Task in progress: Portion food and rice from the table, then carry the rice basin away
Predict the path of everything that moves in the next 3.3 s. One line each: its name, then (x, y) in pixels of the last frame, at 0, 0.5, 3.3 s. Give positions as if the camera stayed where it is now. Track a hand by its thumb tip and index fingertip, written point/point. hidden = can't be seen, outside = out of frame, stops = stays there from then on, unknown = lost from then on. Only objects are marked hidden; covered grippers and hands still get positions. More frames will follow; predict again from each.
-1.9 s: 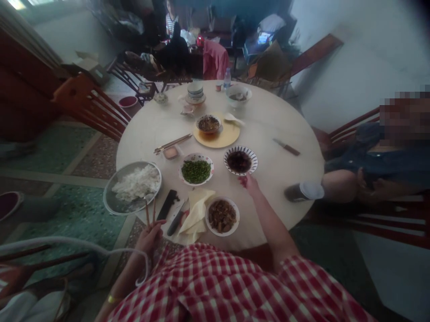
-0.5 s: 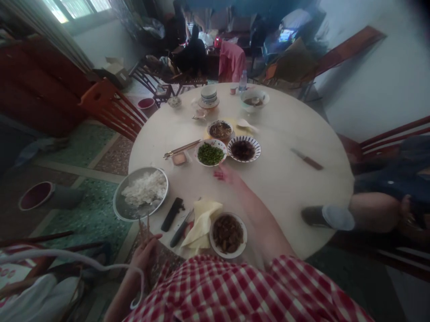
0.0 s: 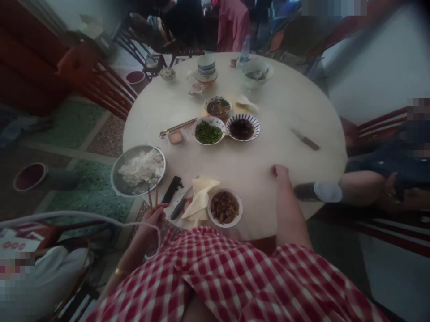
pair of wooden chopsticks: (153, 200) (143, 199) (146, 207)
left hand: (165, 207)/(167, 206) (157, 206)/(160, 204) (157, 212)/(161, 211)

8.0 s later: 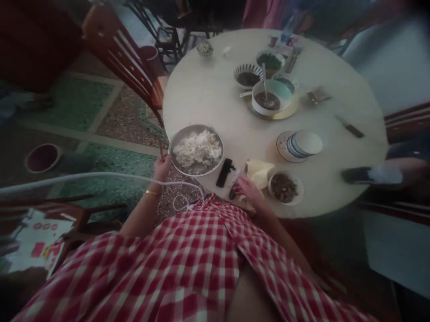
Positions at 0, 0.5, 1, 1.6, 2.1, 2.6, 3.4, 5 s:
metal basin of rice: (197, 150) (197, 150) (197, 150) (197, 150) (197, 150) (197, 150) (216, 156) outside
pair of wooden chopsticks: (162, 152) (175, 153) (191, 154) (256, 184) (241, 179) (250, 182) (246, 192) outside
metal spoon: hidden hidden (205, 150) (280, 194) (285, 187) (285, 187) (285, 187) hidden
right hand: (239, 180)/(239, 176) (228, 190)/(226, 188) (226, 197)/(225, 197) (263, 201)/(259, 205) (284, 208)/(278, 210) (238, 193)/(235, 195) (229, 193)/(231, 192) outside

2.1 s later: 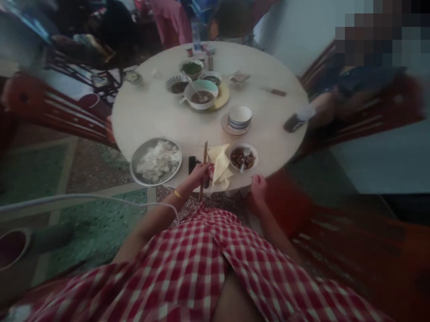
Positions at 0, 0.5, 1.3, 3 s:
metal basin of rice: (157, 161) (157, 161) (176, 160) outside
pair of wooden chopsticks: (204, 168) (212, 167) (211, 176) outside
left hand: (212, 164)/(214, 166) (187, 180)/(190, 179) (157, 180)/(165, 176) outside
right hand: (250, 175)/(247, 179) (206, 181)/(206, 184) (197, 184)/(202, 184) outside

